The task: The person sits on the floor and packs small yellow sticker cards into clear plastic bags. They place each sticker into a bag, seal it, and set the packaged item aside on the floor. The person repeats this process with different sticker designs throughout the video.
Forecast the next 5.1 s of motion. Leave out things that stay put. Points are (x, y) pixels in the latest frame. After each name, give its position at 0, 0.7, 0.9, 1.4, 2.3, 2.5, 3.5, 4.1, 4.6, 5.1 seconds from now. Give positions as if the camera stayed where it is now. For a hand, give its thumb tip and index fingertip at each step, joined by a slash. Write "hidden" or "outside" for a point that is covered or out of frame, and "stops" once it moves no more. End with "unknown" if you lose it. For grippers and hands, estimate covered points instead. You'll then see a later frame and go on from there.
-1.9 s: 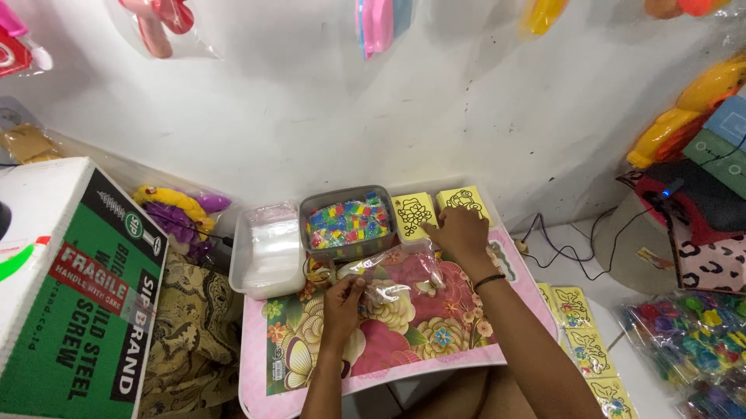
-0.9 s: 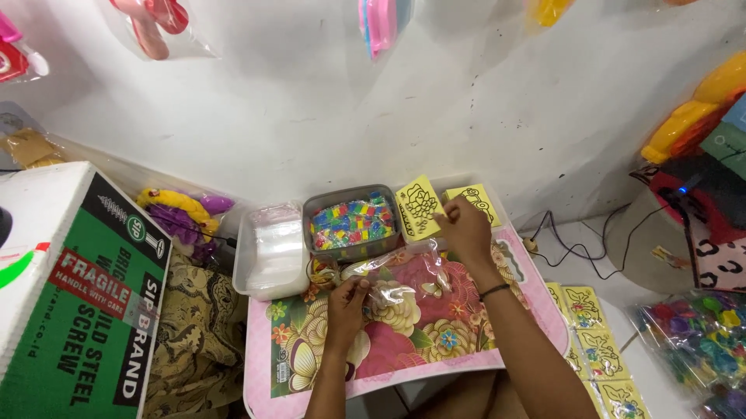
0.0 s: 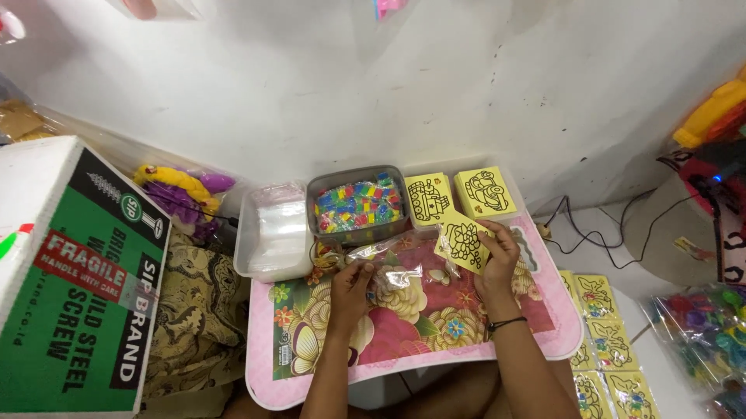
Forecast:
yellow sticker card with grape drawing: (464, 242) (462, 245) (462, 246) (459, 248) (451, 257) (443, 263) (415, 267) (403, 265) (395, 267) (396, 270)
left hand: (370, 264)/(380, 270) (370, 261)/(379, 270) (371, 261)/(380, 272) (372, 262)/(380, 272) (371, 260)/(378, 272) (385, 270)/(389, 278) (390, 275)/(391, 282) (385, 271)/(380, 284) (386, 273)/(384, 279) (384, 273)/(383, 287)
right hand: (483, 234)/(484, 222) (482, 234)/(487, 220) (480, 235)/(488, 221) (481, 235)/(484, 222) (458, 240)/(464, 229) (440, 258)/(452, 231) (437, 253)/(440, 244) (437, 255)/(436, 251) (431, 261)/(427, 253) (432, 262)/(425, 260)

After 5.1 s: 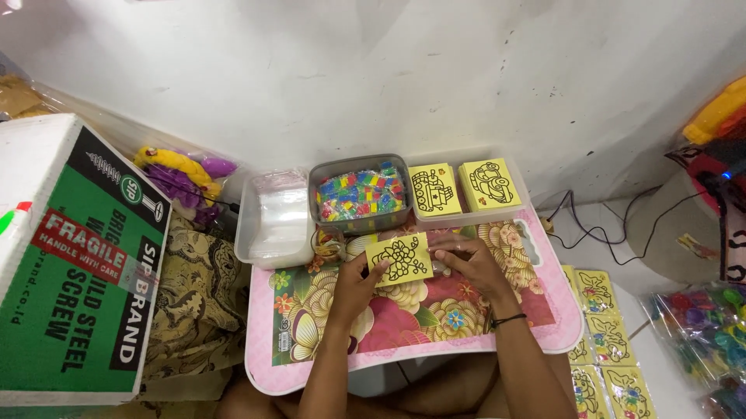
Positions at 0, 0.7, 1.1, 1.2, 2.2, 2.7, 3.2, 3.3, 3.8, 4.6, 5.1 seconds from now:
left hand: (388, 262)/(386, 277) (388, 264)/(390, 268) (387, 263)/(391, 265) (387, 264)/(391, 265) (383, 257)/(383, 279) (382, 256)/(385, 278) (380, 255)/(385, 276) (380, 252)/(385, 276) (382, 255)/(387, 276) (378, 254)/(383, 271) (372, 267)/(378, 258)
right hand: (436, 253)/(430, 250) (437, 252)/(431, 246) (440, 252)/(432, 248) (440, 252)/(432, 248) (438, 257)/(430, 252) (440, 252)/(433, 246) (447, 241)/(434, 230) (449, 239)/(437, 229) (449, 235)/(447, 233) (450, 215)/(449, 223) (345, 256)/(329, 239)

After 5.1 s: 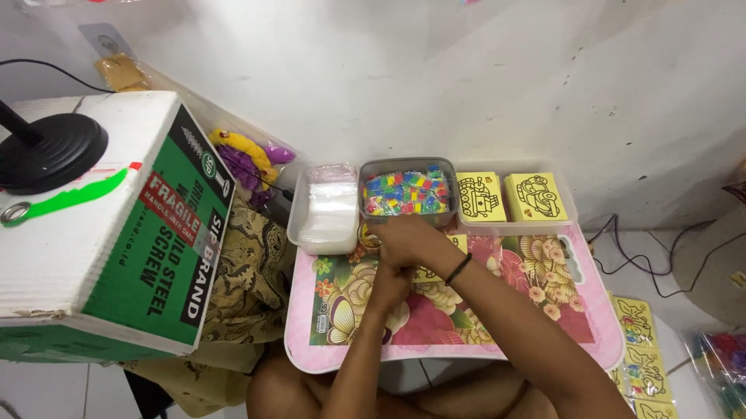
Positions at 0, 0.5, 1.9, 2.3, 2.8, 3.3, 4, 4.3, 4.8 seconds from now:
left hand: (411, 266)/(418, 258) (416, 262)/(425, 266) (422, 259)/(421, 278) (424, 259)/(425, 277) (428, 260)/(425, 281) (427, 259)/(425, 281) (424, 256)/(424, 275) stops
right hand: (389, 251)/(374, 234) (384, 252)/(373, 243) (451, 228)/(452, 223) (517, 250)/(520, 248) (530, 249)/(530, 249) (522, 253)/(523, 253) (510, 257)/(510, 252) (515, 257)/(508, 250) (494, 254)/(497, 249)

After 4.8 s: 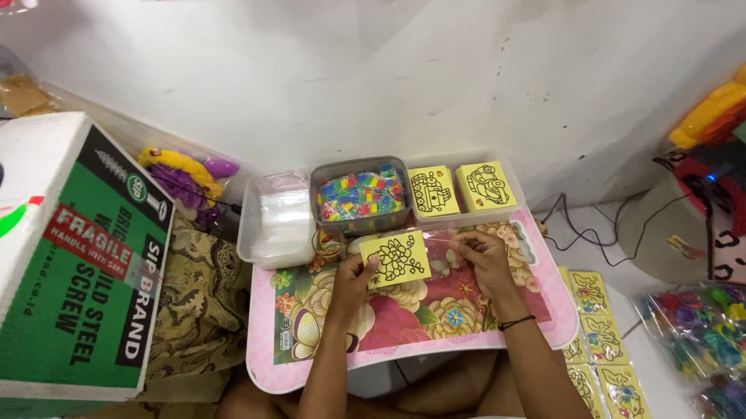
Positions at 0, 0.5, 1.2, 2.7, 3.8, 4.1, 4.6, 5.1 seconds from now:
right hand: (450, 245)/(452, 240) (416, 254)/(416, 246) (413, 262)/(414, 254) (418, 257)/(421, 256) (414, 258)/(418, 272) (418, 259)/(410, 265) (418, 254)/(418, 270) (418, 256)/(408, 263)

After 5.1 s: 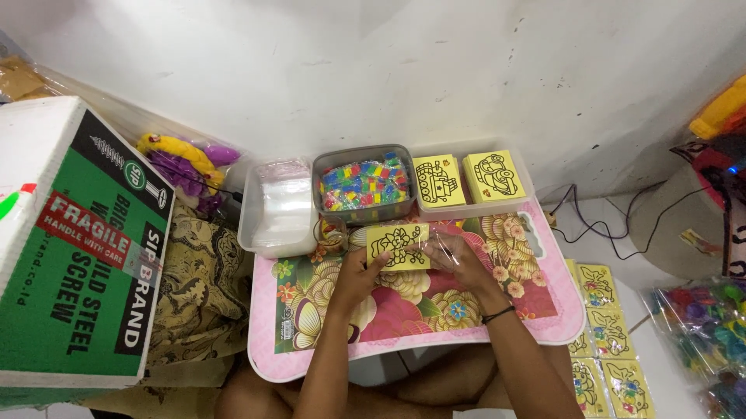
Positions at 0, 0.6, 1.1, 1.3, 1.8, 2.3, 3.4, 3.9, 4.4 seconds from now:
right hand: (423, 247)/(413, 254) (428, 247)/(411, 238) (432, 258)/(412, 248) (429, 250)/(410, 238) (429, 252)/(412, 237) (434, 263)/(413, 244) (432, 266)/(413, 251) (429, 265)/(410, 247) (433, 264)/(417, 250)

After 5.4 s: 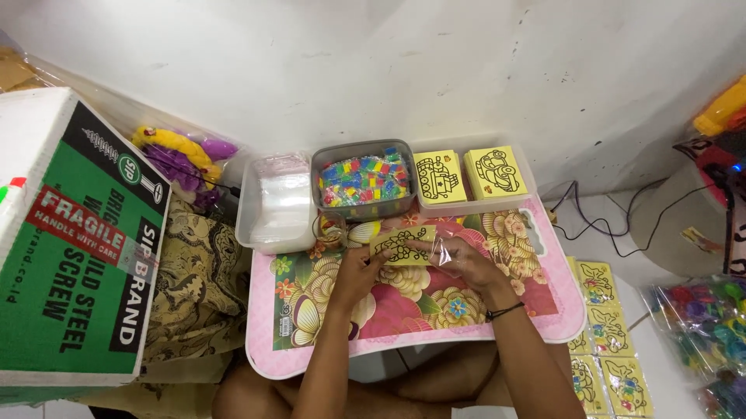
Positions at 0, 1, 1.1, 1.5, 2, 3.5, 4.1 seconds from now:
right hand: (433, 263)/(424, 264) (426, 255)/(408, 240) (427, 256)/(409, 242) (431, 262)/(414, 248) (428, 258)/(413, 245) (429, 245)/(411, 239) (423, 255)/(409, 247)

